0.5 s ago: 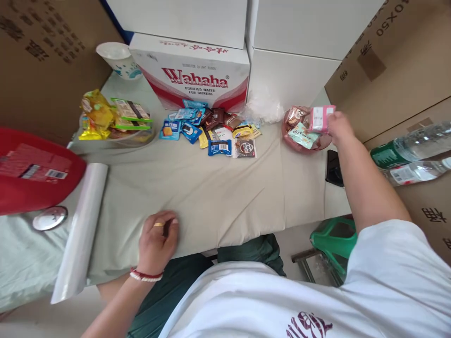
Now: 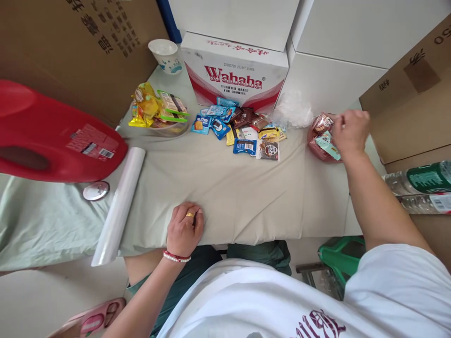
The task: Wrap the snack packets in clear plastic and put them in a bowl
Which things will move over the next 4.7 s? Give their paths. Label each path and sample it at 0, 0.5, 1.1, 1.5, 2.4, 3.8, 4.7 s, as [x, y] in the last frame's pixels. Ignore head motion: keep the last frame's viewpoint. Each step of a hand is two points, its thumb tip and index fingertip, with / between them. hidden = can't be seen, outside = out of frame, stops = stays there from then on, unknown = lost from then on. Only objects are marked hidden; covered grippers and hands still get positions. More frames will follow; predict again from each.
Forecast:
clear plastic wrap sheet: hidden [297, 117] [243, 206] [232, 219] [227, 198] [239, 196] [282, 194]
left hand: [199, 212]/[203, 211] [198, 213]/[202, 213] [232, 212]/[226, 197] [223, 203]/[220, 206] [215, 205]/[211, 210] [205, 200]/[201, 207] [232, 196]/[231, 201]
right hand: [335, 118]/[332, 118] [299, 114]/[300, 116] [255, 197]/[262, 199] [242, 217]/[238, 213] [251, 200]/[247, 196] [269, 185]/[271, 188] [272, 198]/[271, 195]

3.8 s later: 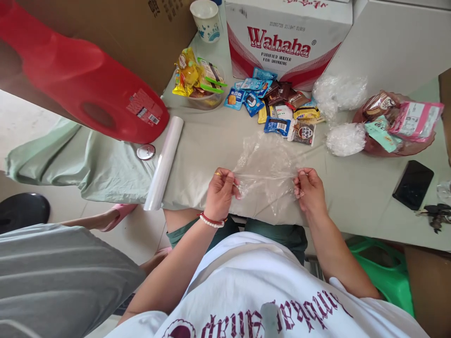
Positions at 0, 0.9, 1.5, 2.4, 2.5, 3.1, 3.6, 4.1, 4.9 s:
clear plastic wrap sheet: [266, 175] [310, 180] [276, 177] [248, 169] [249, 165] [260, 165] [251, 168] [264, 180] [275, 176]
left hand: [236, 171]/[231, 178] [260, 173]/[258, 178] [252, 173]/[244, 174] [218, 177]/[219, 170] [219, 184]/[220, 177] [232, 181]/[236, 174] [229, 179]/[228, 168] [226, 180]/[239, 164] [245, 184]/[244, 163]
right hand: [300, 168]/[300, 173] [298, 183]/[298, 180] [275, 191]/[269, 188] [282, 180]/[277, 178] [282, 180]/[277, 178] [292, 170]/[292, 166] [277, 173]/[269, 172] [311, 189]/[297, 185] [302, 142]/[306, 128]

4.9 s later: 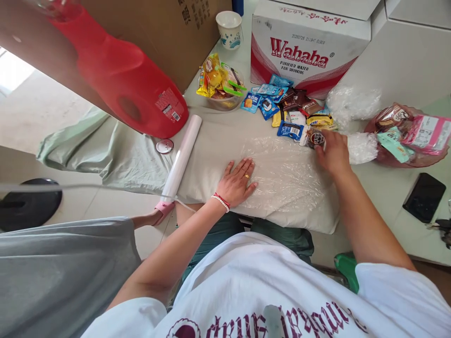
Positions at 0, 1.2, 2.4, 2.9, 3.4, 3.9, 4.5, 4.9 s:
clear plastic wrap sheet: [285, 178] [285, 180] [282, 191] [272, 183] [274, 173] [273, 170] [270, 164] [260, 167]
brown and white snack packet: [314, 139] [318, 129] [272, 169] [278, 171] [278, 171] [279, 168] [278, 169] [268, 172]
dark blue snack packet: [290, 131] [306, 133] [263, 171] [263, 168] stops
left hand: [256, 184]/[256, 164] [255, 184]/[256, 165] [256, 184]/[256, 164] [236, 176]/[249, 164] [246, 199]/[253, 174] [242, 165]/[241, 174] [244, 162]/[237, 157] [244, 160]/[241, 160]
right hand: [314, 148]/[318, 135] [308, 137]/[312, 126] [271, 178]/[269, 160] [288, 209]/[282, 187] [297, 167]/[291, 167] [287, 164]/[284, 161] [272, 149]/[270, 142] [270, 170]/[263, 167]

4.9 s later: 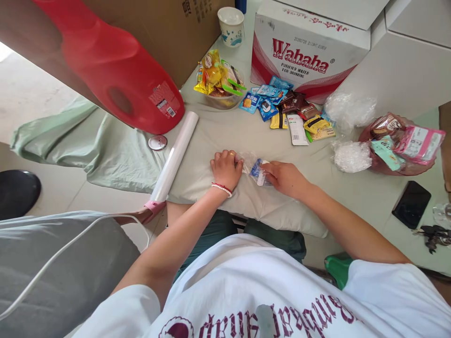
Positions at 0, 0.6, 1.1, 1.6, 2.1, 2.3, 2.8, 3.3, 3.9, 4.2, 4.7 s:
clear plastic wrap sheet: [256, 169] [272, 173] [261, 165] [278, 180] [265, 168] [260, 165] [270, 163] [398, 129] [403, 130] stops
brown and white snack packet: [264, 174] [269, 173] [261, 167] [272, 175] [263, 169] [258, 167] [264, 164] hidden hidden hidden hidden
dark blue snack packet: [256, 170] [260, 160] [259, 161] [262, 163] [259, 163] [256, 164] [265, 164] [393, 129] [398, 129] stops
clear plastic wrap sheet: [352, 156] [352, 156] [352, 156] [352, 156] [352, 156] [352, 156] [352, 156] [352, 156] [352, 156] [348, 161] [302, 180]
left hand: [240, 161]/[237, 161] [258, 161]/[254, 160] [255, 158]/[252, 159] [266, 187]/[274, 177] [264, 184]/[270, 180] [259, 194]/[261, 193] [238, 185]/[240, 182] [237, 186]/[240, 182] [236, 185]/[239, 182] [235, 186]/[239, 184] [310, 196]/[299, 160]
right hand: [267, 172]/[260, 169] [269, 159]/[262, 157] [257, 177]/[253, 172] [290, 190]/[300, 180] [271, 159]/[271, 161] [255, 162]/[259, 162] [272, 170]/[265, 161] [414, 109]/[402, 127] [390, 118]/[386, 113] [345, 164]/[346, 159] [307, 176]/[304, 174]

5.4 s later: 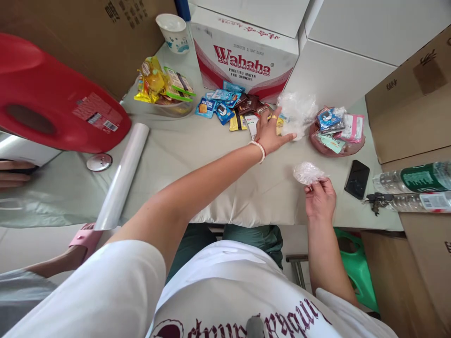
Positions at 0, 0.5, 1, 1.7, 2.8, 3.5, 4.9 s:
clear plastic wrap sheet: [309, 174] [249, 180] [233, 189] [245, 188] [228, 179] [224, 168] [230, 178]
left hand: [298, 135]/[284, 119] [244, 179]/[238, 182] [220, 189]/[214, 185] [243, 193]/[237, 191] [229, 181]/[215, 170] unknown
right hand: [312, 178]/[317, 180] [266, 182]/[262, 178] [253, 172]/[256, 179] [265, 173]/[264, 182] [240, 179]/[240, 184] [246, 162]/[255, 164] [250, 164]/[258, 164]

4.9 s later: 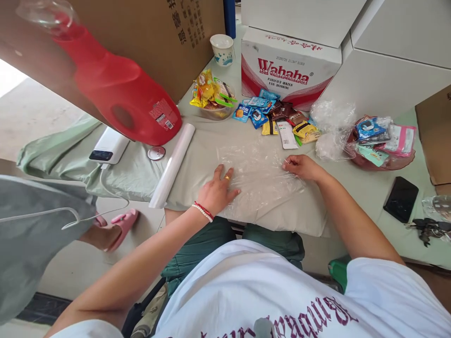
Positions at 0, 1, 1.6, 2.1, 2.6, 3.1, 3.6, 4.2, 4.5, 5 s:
clear plastic wrap sheet: [261, 178] [260, 179] [257, 185] [260, 182] [261, 183] [261, 183] [262, 185] [261, 188] [259, 189] [260, 184]
dark brown snack bar: [297, 119] [297, 119] [297, 119] [280, 110] [282, 109] [282, 117] [287, 122] [311, 182] stops
left hand: [238, 189]/[233, 169] [235, 174]/[236, 163] [246, 182]/[240, 159] [244, 186]/[239, 162] [243, 185]/[239, 162] [243, 184]/[240, 162] [244, 187]/[239, 162] [241, 191]/[236, 166] stops
right hand: [281, 168]/[287, 169] [231, 218]/[224, 203] [279, 187]/[280, 174] [283, 102]/[285, 109] [287, 96]/[289, 92] [278, 110]/[284, 100] [278, 125]/[286, 121] [297, 158]/[301, 154] [270, 100]/[273, 98] [256, 99]/[263, 97]

